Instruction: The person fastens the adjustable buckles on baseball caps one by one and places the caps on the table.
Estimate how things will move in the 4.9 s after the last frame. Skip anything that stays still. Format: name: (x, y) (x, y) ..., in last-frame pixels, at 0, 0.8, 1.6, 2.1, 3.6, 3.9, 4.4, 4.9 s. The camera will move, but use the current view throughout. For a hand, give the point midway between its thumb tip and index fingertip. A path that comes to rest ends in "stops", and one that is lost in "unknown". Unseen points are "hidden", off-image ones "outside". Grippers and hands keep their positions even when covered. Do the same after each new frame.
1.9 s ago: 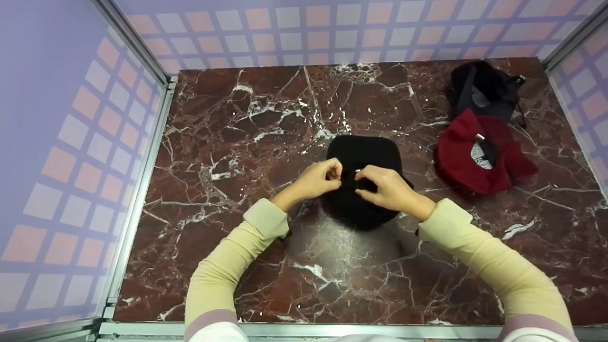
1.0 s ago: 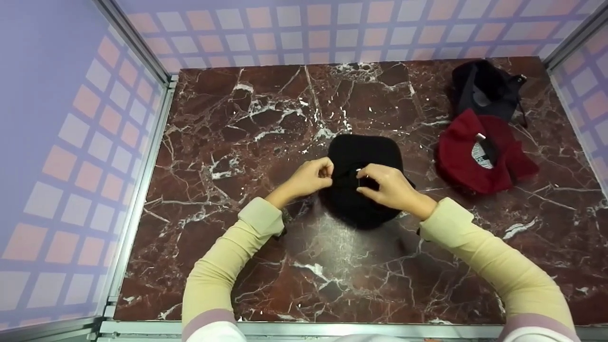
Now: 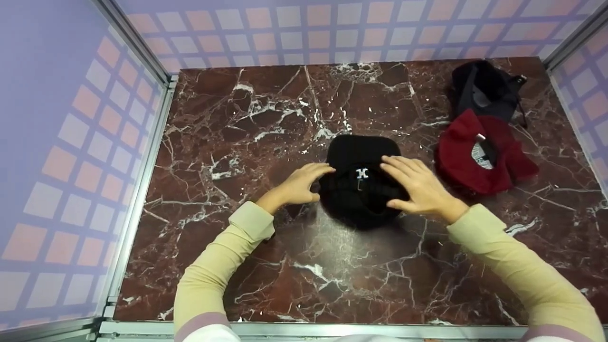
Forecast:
black baseball cap with white X logo: (363, 181) (364, 181) (367, 181) (368, 152) (359, 173) (358, 176) stops
left hand: (323, 179) (323, 183) (325, 164) (321, 148) (319, 145) (317, 147) (316, 146) (319, 136)
right hand: (381, 179) (397, 182) (403, 168) (406, 154) (392, 141) (386, 142) (389, 143) (372, 132)

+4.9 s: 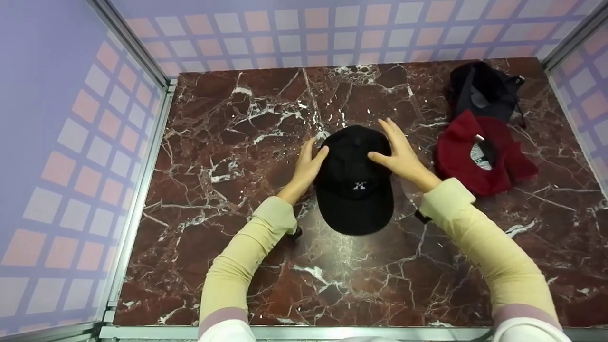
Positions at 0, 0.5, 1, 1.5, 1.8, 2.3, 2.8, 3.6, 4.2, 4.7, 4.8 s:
black baseball cap with white X logo: (354, 180) (354, 179) (354, 179) (355, 181) (357, 186) (354, 193) (354, 197) (356, 202) (348, 205) stops
left hand: (318, 138) (325, 141) (324, 142) (327, 143) (333, 148) (335, 154) (333, 153) (329, 159) (322, 157) (316, 171) (314, 174)
right hand: (370, 134) (352, 137) (355, 138) (356, 141) (357, 145) (357, 144) (357, 146) (355, 148) (362, 149) (381, 171) (382, 174)

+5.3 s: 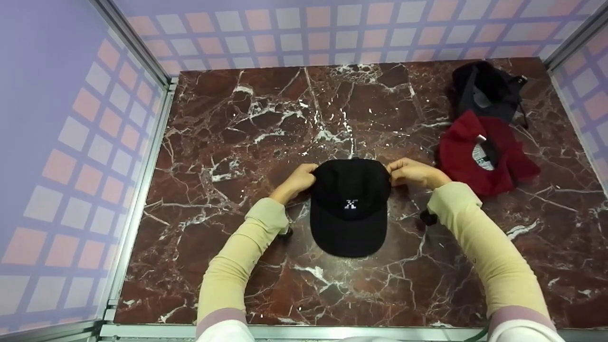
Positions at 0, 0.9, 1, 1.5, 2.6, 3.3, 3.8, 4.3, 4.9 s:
black baseball cap with white X logo: (350, 206) (351, 204) (351, 204) (351, 202) (350, 200) (336, 180) (325, 169) (319, 157) (317, 155)
left hand: (313, 176) (322, 171) (322, 170) (313, 165) (321, 176) (309, 170) (300, 163) unknown
right hand: (386, 176) (378, 170) (377, 168) (384, 149) (386, 163) (368, 164) (356, 160) (345, 151) (338, 172)

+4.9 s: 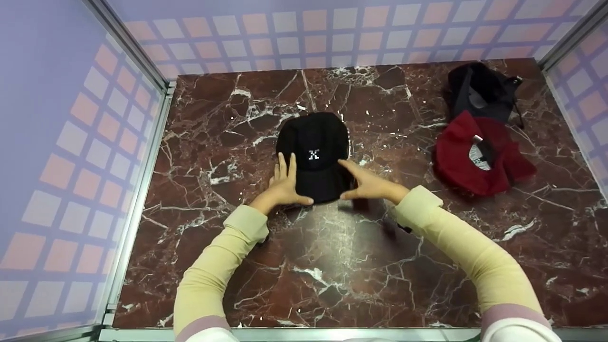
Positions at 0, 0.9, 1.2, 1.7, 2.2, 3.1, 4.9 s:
black baseball cap with white X logo: (314, 157) (306, 146) (304, 142) stops
right hand: (336, 174) (326, 170) (323, 166) (325, 166) (356, 154) (476, 120) unknown

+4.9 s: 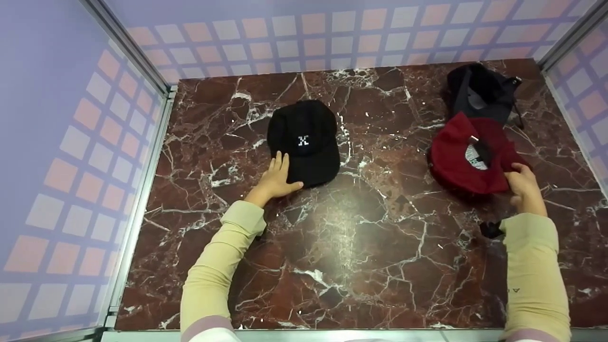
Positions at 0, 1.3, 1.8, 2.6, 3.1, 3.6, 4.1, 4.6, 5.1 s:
red baseball cap: hidden (417, 155) (401, 159) (381, 160) (379, 161) (379, 160) (376, 160) (371, 161) (369, 165)

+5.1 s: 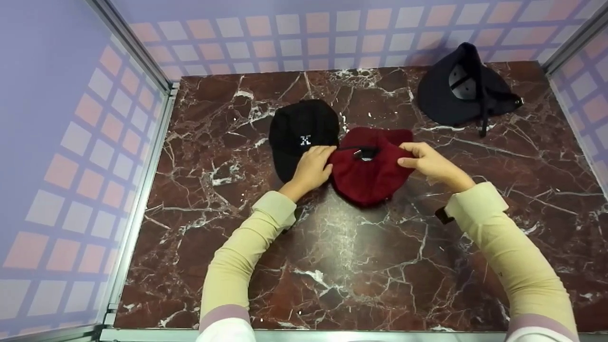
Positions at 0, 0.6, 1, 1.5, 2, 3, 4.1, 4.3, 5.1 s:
right hand: (393, 159) (393, 157) (395, 152) (408, 145) (416, 145) (360, 158) (364, 170) (359, 173) (370, 143)

